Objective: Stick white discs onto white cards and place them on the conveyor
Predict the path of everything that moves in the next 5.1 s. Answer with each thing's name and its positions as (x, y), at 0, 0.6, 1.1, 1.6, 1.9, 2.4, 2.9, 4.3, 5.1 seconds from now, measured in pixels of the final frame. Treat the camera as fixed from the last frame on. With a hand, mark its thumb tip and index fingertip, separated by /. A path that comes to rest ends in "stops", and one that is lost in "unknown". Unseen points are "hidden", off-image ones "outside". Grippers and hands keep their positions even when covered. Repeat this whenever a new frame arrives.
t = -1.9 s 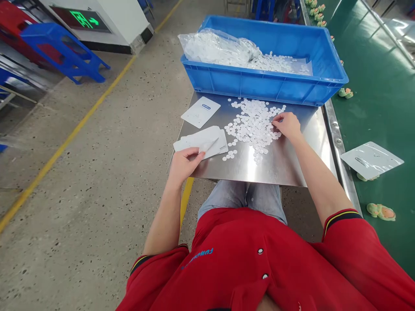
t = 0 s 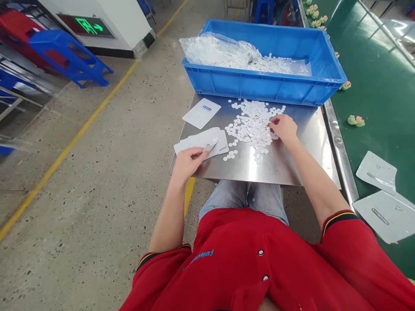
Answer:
white card pouch: (207, 145) (239, 151) hidden (384, 129) (391, 134) stops
white card pouch: hidden hidden (195, 149) (205, 144) (204, 145) (220, 137) (290, 123) (409, 196) (409, 196)
white card pouch: hidden hidden hidden hidden hidden hidden hidden (206, 144) (229, 145)
left hand: (208, 153)/(207, 158) (229, 146)/(226, 147) (237, 151)/(232, 140) (208, 150)/(210, 153) (207, 150)/(208, 152) (225, 144)/(221, 145) (235, 151)/(228, 135) (210, 147)/(208, 146) (222, 145)/(222, 138)
right hand: (270, 126)/(269, 125) (258, 132)/(257, 134) (284, 126)/(277, 127) (326, 127)/(331, 134) (271, 124)/(268, 123) (257, 126)/(257, 127) (297, 123)/(290, 124) (261, 128)/(259, 127) (251, 132)/(247, 135)

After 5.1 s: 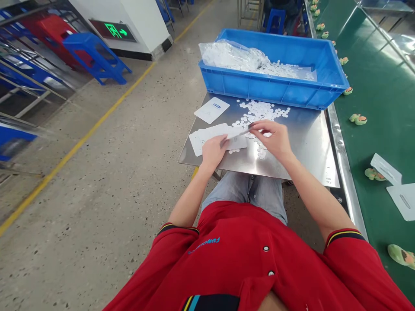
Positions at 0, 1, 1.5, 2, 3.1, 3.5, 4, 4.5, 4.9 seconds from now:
white card pouch: (236, 135) (376, 149) (376, 149) (376, 149) (376, 149) (376, 149) (376, 149) (376, 149) hidden
white card pouch: hidden (229, 131) (243, 131) (312, 104) (392, 154) stops
white card pouch: hidden hidden hidden (223, 135) (214, 135) (218, 138) (224, 141) (300, 104) (377, 134)
left hand: (228, 141)/(228, 134) (227, 141)/(230, 138) (236, 138)/(238, 136) (235, 145)/(229, 131) (219, 142)/(222, 143) (216, 143)/(217, 144) (220, 143)/(220, 141) (214, 142)/(217, 141) (212, 140)/(214, 134)
right hand: (256, 128)/(252, 130) (278, 129)/(275, 128) (258, 128)/(254, 128) (333, 108)/(327, 108) (276, 124)/(278, 125) (262, 132)/(264, 133) (236, 136)/(230, 138) (309, 114)/(302, 114) (348, 139)/(355, 149)

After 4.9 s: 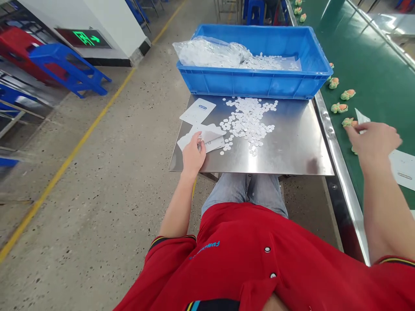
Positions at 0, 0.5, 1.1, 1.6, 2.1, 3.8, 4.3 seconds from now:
white card pouch: (362, 118) (368, 140) stops
white card pouch: (209, 133) (210, 134) (234, 134) (233, 139) (236, 137) (367, 131) (405, 180)
white card pouch: hidden hidden hidden hidden (195, 144) (207, 138) (230, 136)
left hand: (202, 143)/(204, 137) (207, 142)/(207, 142) (229, 139)/(230, 137) (233, 141)/(235, 139) (242, 137)/(243, 134) (203, 149)/(203, 152) (225, 147)/(222, 146)
right hand: (336, 125)/(344, 135) (262, 128)/(260, 128) (244, 127)/(244, 127) (249, 128)/(241, 130) (251, 134)/(240, 123) (363, 132)/(375, 135) (258, 131)/(257, 131)

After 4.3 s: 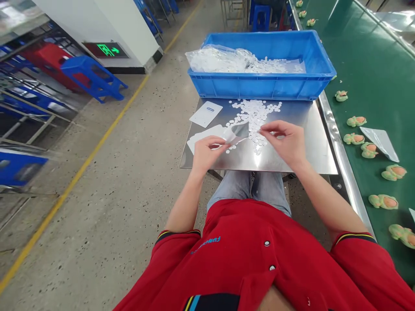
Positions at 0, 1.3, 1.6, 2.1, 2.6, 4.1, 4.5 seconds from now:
white card pouch: (235, 135) (376, 137) stops
white card pouch: hidden (214, 138) (210, 139) (237, 133) (245, 138) (364, 133) (364, 133)
white card pouch: hidden hidden hidden hidden (208, 142) (222, 137) (222, 139)
left hand: (230, 145)/(227, 145) (214, 148)/(212, 151) (207, 144)/(205, 153) (233, 139)/(230, 139) (247, 143)/(250, 143) (219, 144)/(216, 144) (227, 141)/(226, 136)
right hand: (261, 131)/(260, 130) (273, 125)/(270, 125) (270, 126)/(269, 125) (267, 121)/(267, 122) (255, 141)/(252, 144) (242, 136)/(240, 137) (235, 140)/(229, 142)

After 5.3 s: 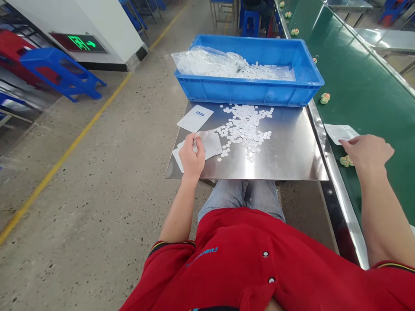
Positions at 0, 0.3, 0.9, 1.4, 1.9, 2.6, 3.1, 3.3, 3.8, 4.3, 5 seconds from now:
white card pouch: (310, 198) (371, 228) stops
white card pouch: (206, 140) (205, 134) (205, 132) (215, 134) (239, 140) (259, 129) (334, 94) (360, 128) (357, 150) stops
left hand: (200, 138)/(201, 136) (198, 139)/(197, 134) (197, 139)/(198, 139) (209, 141)/(209, 142) (229, 140)/(230, 140) (244, 130)/(242, 131) (240, 128)/(239, 124) (237, 131)/(236, 128) (247, 144)/(245, 144) (211, 158)/(207, 150) (199, 153)/(197, 151)

